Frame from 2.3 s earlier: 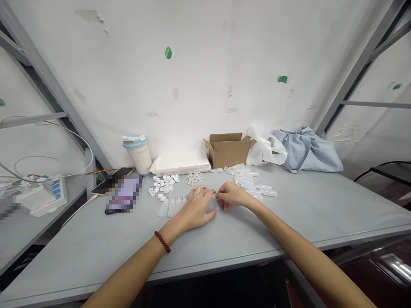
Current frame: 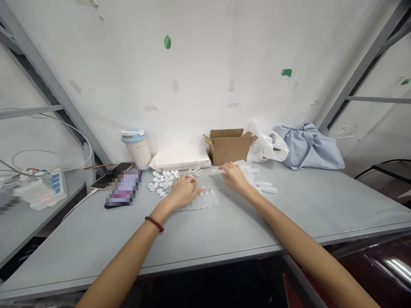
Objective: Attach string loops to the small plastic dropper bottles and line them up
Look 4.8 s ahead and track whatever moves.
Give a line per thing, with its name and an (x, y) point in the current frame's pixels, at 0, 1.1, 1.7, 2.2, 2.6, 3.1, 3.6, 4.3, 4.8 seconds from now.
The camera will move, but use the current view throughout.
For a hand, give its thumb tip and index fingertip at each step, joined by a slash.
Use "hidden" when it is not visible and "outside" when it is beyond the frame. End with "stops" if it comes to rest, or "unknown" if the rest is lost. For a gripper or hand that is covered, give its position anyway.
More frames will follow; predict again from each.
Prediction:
small translucent dropper bottle: (217, 172) (208, 175) (207, 176) (207, 177) (205, 183) (205, 184) (214, 187) (218, 197) (219, 199)
white string loop: (195, 181) (197, 168) (200, 174) (200, 176) (203, 176) (202, 177) (214, 177) hidden hidden
left hand: (204, 187)/(198, 193) (179, 162)/(195, 166) (195, 173)/(199, 170) (202, 178)/(198, 174) (204, 180)/(202, 173) (202, 183)/(204, 175) (216, 192)/(218, 178) (222, 204)/(222, 195) (217, 194)/(215, 187)
right hand: (224, 173)/(219, 170) (213, 177)/(214, 173) (214, 176)/(214, 174) (211, 179)/(213, 176) (204, 189)/(207, 183) (206, 185)/(208, 180) (212, 181)/(217, 182) (225, 195)/(222, 200) (227, 194)/(224, 198)

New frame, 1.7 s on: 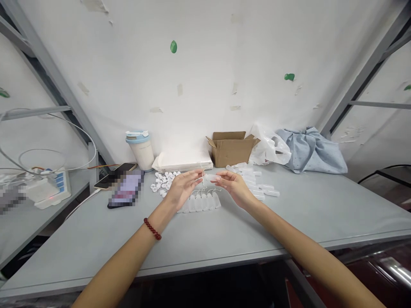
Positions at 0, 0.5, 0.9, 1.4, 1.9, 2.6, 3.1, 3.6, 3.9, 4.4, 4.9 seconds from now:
small translucent dropper bottle: (211, 178) (211, 179) (208, 185) (209, 186) (217, 189) (221, 200) stops
white string loop: (203, 176) (203, 178) (206, 178) (205, 179) (217, 179) hidden hidden (218, 190) stops
left hand: (198, 174)/(202, 171) (205, 180)/(201, 176) (208, 182)/(204, 175) (205, 185)/(207, 177) (219, 194)/(221, 180) (224, 207)/(224, 197) (220, 197)/(218, 189) (204, 184)/(208, 187) (210, 184)/(207, 190) (201, 173)/(201, 184) (193, 166)/(198, 174)
right hand: (217, 178)/(216, 176) (214, 181)/(216, 179) (207, 191)/(210, 185) (209, 187)/(211, 182) (214, 183)/(219, 184) (228, 197)/(225, 202) (229, 196)/(227, 200) (238, 178)/(233, 177) (244, 183)/(242, 182) (259, 198)/(257, 197) (259, 197)/(255, 197)

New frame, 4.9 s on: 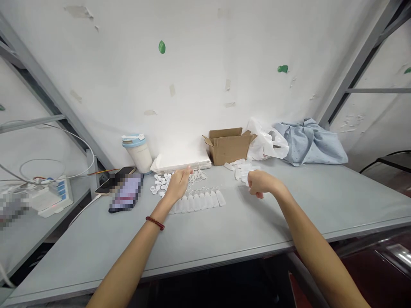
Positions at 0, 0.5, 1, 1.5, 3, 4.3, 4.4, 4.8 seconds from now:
small translucent dropper bottle: (250, 187) (220, 182) (216, 182) (217, 183) (215, 183) (212, 183) (212, 183) (220, 174)
white string loop: (192, 169) (207, 176) hidden hidden hidden (208, 177) (208, 176) (222, 167)
left hand: (190, 166)/(195, 174) (207, 177)/(211, 180) (214, 189)/(215, 178) (214, 188)/(214, 178) (216, 190)/(219, 179) (210, 181)/(214, 181) (210, 182)/(213, 182) (221, 182)/(219, 169)
right hand: (258, 193)/(254, 193) (225, 180)/(224, 179) (222, 183)/(219, 184) (221, 183)/(221, 184) (216, 181)/(216, 180) (214, 186)/(207, 176) (214, 186)/(207, 179) (225, 177)/(224, 174)

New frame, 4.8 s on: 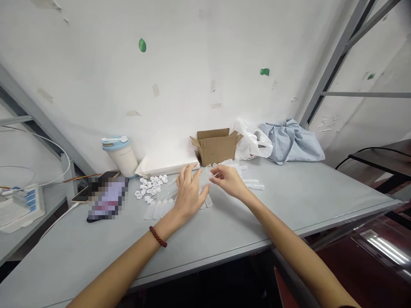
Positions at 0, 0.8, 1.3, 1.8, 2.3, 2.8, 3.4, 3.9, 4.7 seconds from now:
small translucent dropper bottle: (205, 176) (213, 197) stops
small translucent dropper bottle: hidden hidden hidden hidden hidden (227, 175) (218, 168) (215, 181) (206, 180)
white string loop: (208, 169) hidden hidden hidden hidden (209, 188) (209, 188) hidden hidden
white string loop: hidden hidden hidden hidden hidden (187, 176) (190, 174) (197, 180) (195, 178)
left hand: (206, 184)/(204, 171) (217, 201)/(214, 194) (215, 202)/(213, 193) (215, 203)/(213, 193) (199, 184)/(202, 182) (185, 185)/(191, 188) (185, 177)/(192, 176) (198, 181)/(200, 184) (196, 177)/(197, 178)
right hand: (210, 178)/(210, 175) (213, 191)/(214, 192) (216, 189)/(215, 195) (215, 190)/(215, 195) (223, 180)/(220, 182) (234, 175)/(229, 172) (230, 180)/(219, 176) (222, 182)/(215, 179) (210, 181)/(207, 177)

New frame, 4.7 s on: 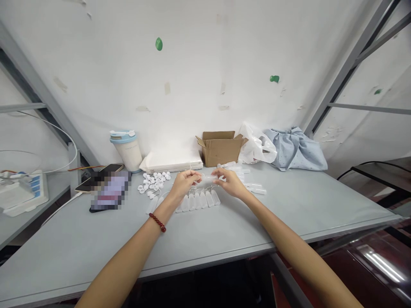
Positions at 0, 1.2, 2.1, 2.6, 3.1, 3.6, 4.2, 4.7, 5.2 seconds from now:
small translucent dropper bottle: (209, 180) (207, 180) (207, 177) (212, 177) (218, 184) (221, 192) (221, 196) stops
white string loop: (200, 176) (201, 178) (200, 169) (208, 162) (214, 173) hidden hidden hidden (216, 185)
left hand: (201, 176)/(202, 177) (204, 175)/(202, 180) (200, 167)/(207, 177) (215, 183)/(212, 170) (223, 188)/(220, 177) (228, 199)/(224, 189) (225, 200)/(220, 193) (224, 194)/(221, 187) (196, 183)/(200, 184)
right hand: (214, 180)/(211, 176) (211, 181)/(210, 179) (208, 179)/(207, 176) (212, 174)/(209, 177) (217, 177)/(216, 184) (224, 187)/(225, 191) (224, 192)/(224, 195) (224, 182)/(225, 185) (220, 174)/(215, 171)

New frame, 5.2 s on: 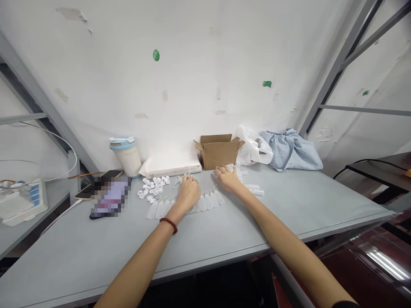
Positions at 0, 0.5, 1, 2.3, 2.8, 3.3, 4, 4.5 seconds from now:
small translucent dropper bottle: (217, 171) (219, 171) (221, 172) (206, 177) (207, 178) (210, 178) stops
white string loop: (187, 175) (188, 174) (190, 173) (201, 174) (204, 173) (205, 170) (206, 166) (205, 164)
left hand: (195, 186)/(199, 187) (192, 188)/(199, 191) (197, 182)/(201, 181) (202, 177)/(205, 178) (203, 179)/(208, 178) (205, 181)/(211, 177) (210, 185)/(214, 172) (212, 185)/(214, 172)
right hand: (219, 176)/(214, 174) (221, 176)/(218, 174) (222, 172)/(219, 169) (208, 181)/(205, 175) (209, 183)/(206, 176) (208, 181)/(207, 175) (211, 175)/(205, 174) (212, 176)/(206, 178)

